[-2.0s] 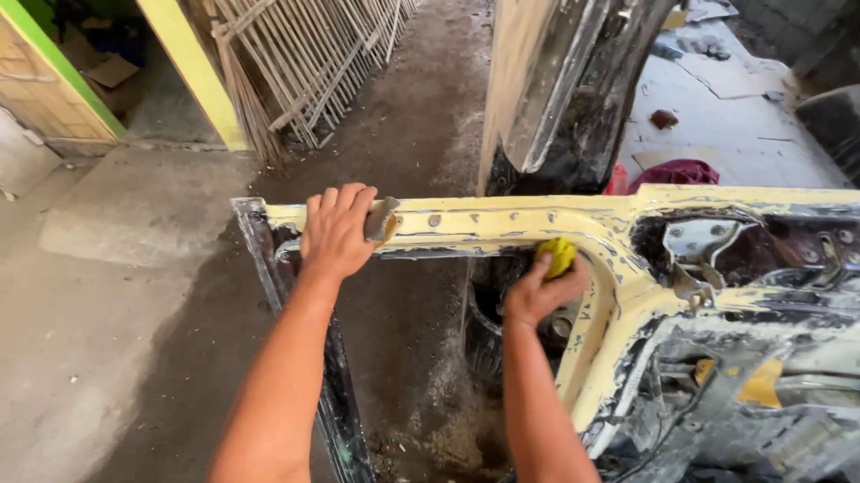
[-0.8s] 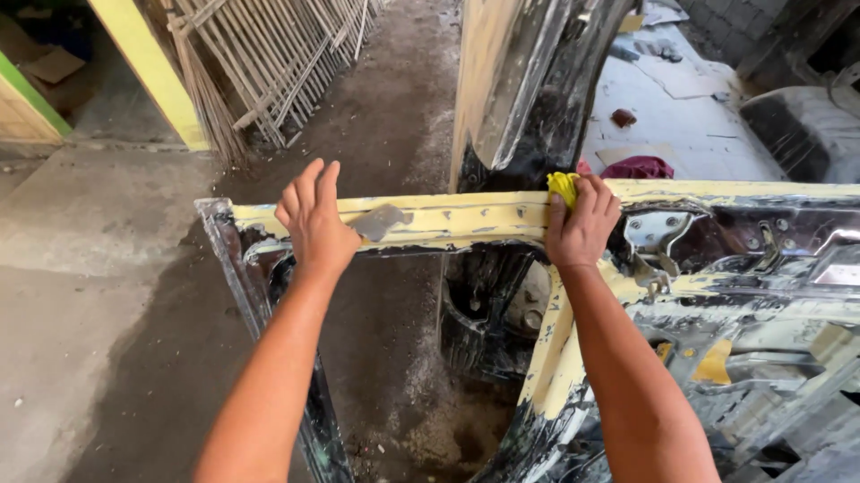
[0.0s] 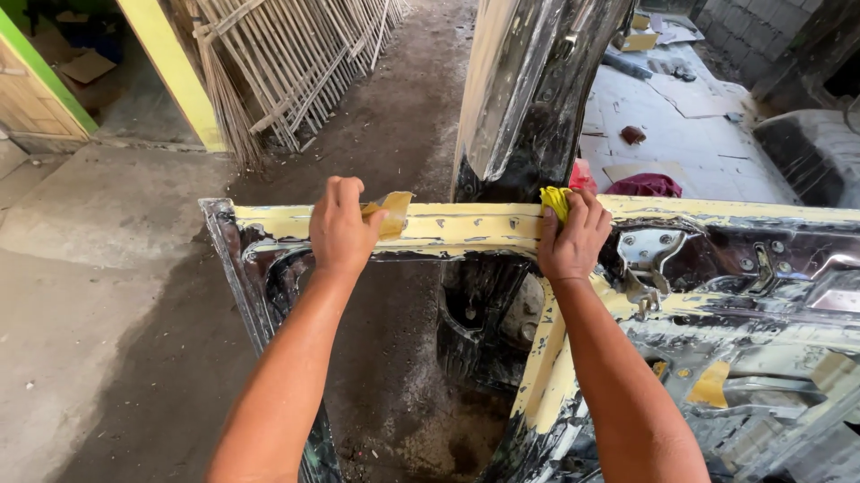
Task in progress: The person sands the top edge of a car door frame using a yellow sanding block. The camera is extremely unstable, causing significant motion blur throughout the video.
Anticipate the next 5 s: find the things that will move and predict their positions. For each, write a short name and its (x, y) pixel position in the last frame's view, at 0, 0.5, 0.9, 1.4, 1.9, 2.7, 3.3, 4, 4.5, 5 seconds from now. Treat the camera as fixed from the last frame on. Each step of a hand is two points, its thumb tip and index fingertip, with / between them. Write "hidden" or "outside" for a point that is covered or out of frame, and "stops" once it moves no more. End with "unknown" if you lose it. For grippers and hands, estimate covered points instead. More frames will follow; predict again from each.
tan sandpaper piece: (390, 213) (402, 202) (355, 210) (387, 193) (427, 197) (262, 196) (314, 195) (355, 208) (361, 209) (374, 208)
yellow cloth: (555, 201) (556, 199) (557, 199) (558, 200) (555, 200) (563, 197) (478, 210) (401, 212) (404, 214) (409, 209)
left hand: (385, 213)/(359, 189) (454, 256)/(410, 214) (398, 257)/(361, 211) (424, 256)/(386, 210) (460, 259)/(419, 204) (332, 244)/(280, 207) (374, 248)/(314, 207) (392, 281)/(351, 220) (402, 282)/(363, 224) (417, 284)/(382, 229)
right hand: (549, 209)/(569, 191) (550, 207)/(570, 190) (552, 207)/(571, 189) (552, 208)/(571, 190) (550, 208)/(569, 191) (556, 203)/(576, 190) (478, 217)/(489, 197) (396, 219)/(404, 199) (401, 220)/(410, 198) (404, 214)/(415, 196)

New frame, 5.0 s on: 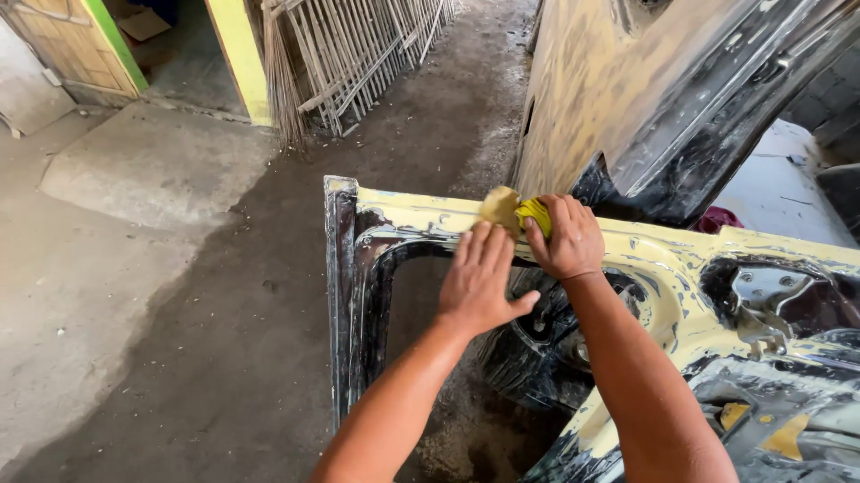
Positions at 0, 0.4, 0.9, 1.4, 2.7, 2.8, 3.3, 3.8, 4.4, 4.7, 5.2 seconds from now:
tan sandpaper piece: (499, 209) (389, 192) (378, 198) (405, 206) (492, 207) (562, 213) (512, 199) (517, 212) (507, 212) (654, 219) (540, 206)
yellow cloth: (533, 215) (536, 215) (537, 216) (536, 215) (668, 243) (672, 240) (680, 237) (673, 241) (679, 241) stops
left hand: (539, 293)/(503, 232) (452, 244)/(400, 203) (437, 246)/(385, 211) (456, 258)/(407, 214) (521, 275)/(498, 217) (578, 286)/(564, 222) (545, 268)/(520, 214) (554, 282)/(536, 224) (530, 274)/(515, 221) (641, 283)/(651, 239) (561, 270)/(545, 221)
right hand: (528, 219)/(541, 201) (531, 219)/(544, 200) (529, 220)/(544, 203) (532, 219)/(544, 201) (665, 252)/(682, 234) (670, 249)/(688, 233) (676, 245)/(696, 229) (672, 247)/(692, 230) (677, 246)/(697, 230) (681, 245)/(701, 228) (685, 241)/(704, 226)

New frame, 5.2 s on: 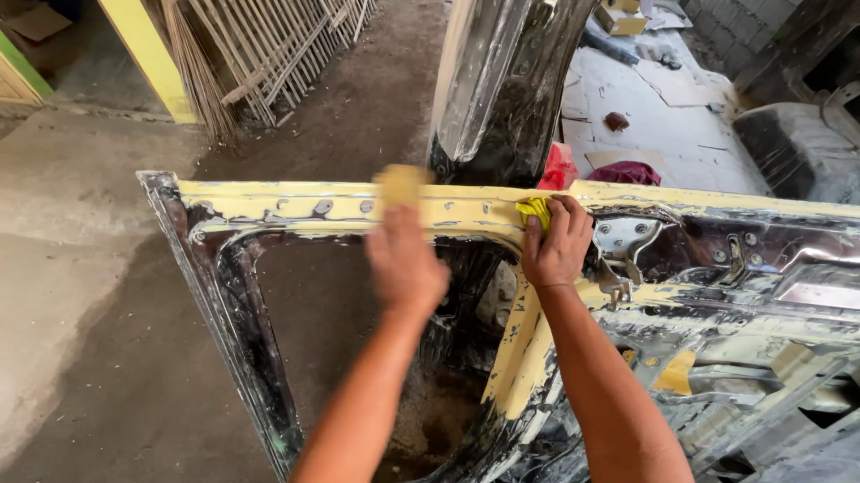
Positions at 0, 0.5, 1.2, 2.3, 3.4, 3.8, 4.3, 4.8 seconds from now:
tan sandpaper piece: (402, 188) (381, 179) (473, 191) (472, 188) (478, 175) (406, 177) (435, 176) (515, 188)
yellow cloth: (533, 211) (536, 205) (538, 210) (544, 209) (544, 211) (547, 210) (552, 207) (554, 206)
left hand: (430, 251)/(408, 203) (415, 244)/(389, 197) (471, 250)/(476, 217) (469, 247)/(472, 203) (474, 239)/(483, 193) (436, 250)/(423, 185) (435, 246)/(433, 193) (498, 248)/(516, 204)
right hand: (535, 215)/(551, 198) (535, 215)/(552, 197) (536, 217)/(554, 198) (544, 216)/(561, 198) (544, 217)/(559, 199) (548, 216)/(564, 199) stops

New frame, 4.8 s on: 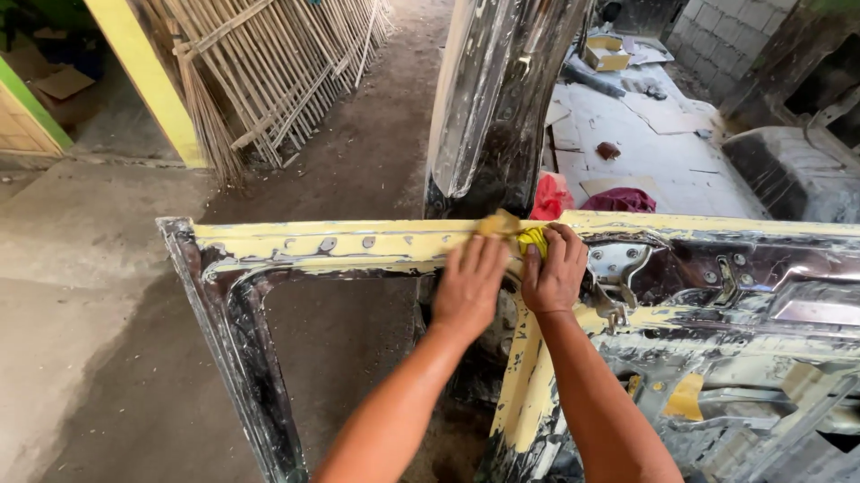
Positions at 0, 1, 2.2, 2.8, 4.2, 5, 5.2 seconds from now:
tan sandpaper piece: (496, 225) (296, 229) (389, 232) (359, 229) (271, 231) (258, 230) (355, 236)
yellow cloth: (533, 240) (528, 236) (492, 235) (496, 235) (414, 264) (506, 266) (505, 277)
left hand: (485, 282)/(498, 240) (338, 288)/(307, 240) (396, 298)/(393, 240) (383, 300)/(366, 239) (296, 301)/(284, 245) (302, 292)/(274, 242) (381, 303)/(366, 247)
right hand: (531, 245)/(545, 229) (522, 248)/(538, 233) (491, 244)/(506, 222) (493, 244)/(508, 222) (431, 289)/(400, 275) (510, 292)/(488, 277) (509, 294)/(503, 268)

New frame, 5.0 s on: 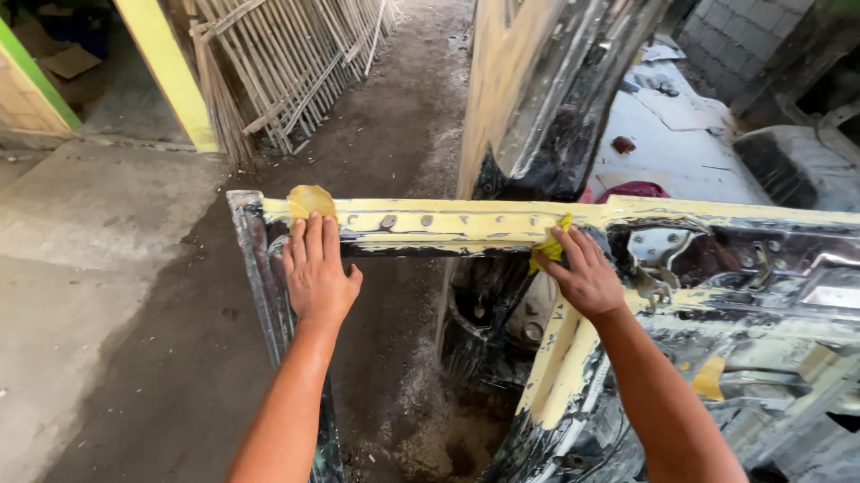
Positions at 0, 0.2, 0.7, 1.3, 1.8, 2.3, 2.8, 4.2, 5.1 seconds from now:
tan sandpaper piece: (312, 205) (404, 213) (434, 214) (461, 216) (520, 218) (526, 218) (494, 214) (578, 221) (337, 214)
yellow cloth: (550, 247) (549, 257) (563, 252) (576, 251) (583, 249) (593, 249) (591, 245) (597, 243) (416, 210)
left hand: (350, 267)/(327, 217) (426, 280)/(416, 225) (445, 281)/(439, 225) (469, 282)/(477, 229) (505, 276)/(520, 231) (512, 282)/(527, 230) (500, 283)/(501, 229) (565, 275)/(573, 248) (368, 275)/(349, 224)
right hand: (552, 272)/(532, 257) (551, 274)/(548, 248) (554, 267)/(579, 236) (573, 263)/(592, 234) (582, 259)/(598, 234) (601, 257)/(611, 235) (600, 254)/(610, 232) (598, 253)/(613, 232) (415, 232)/(413, 199)

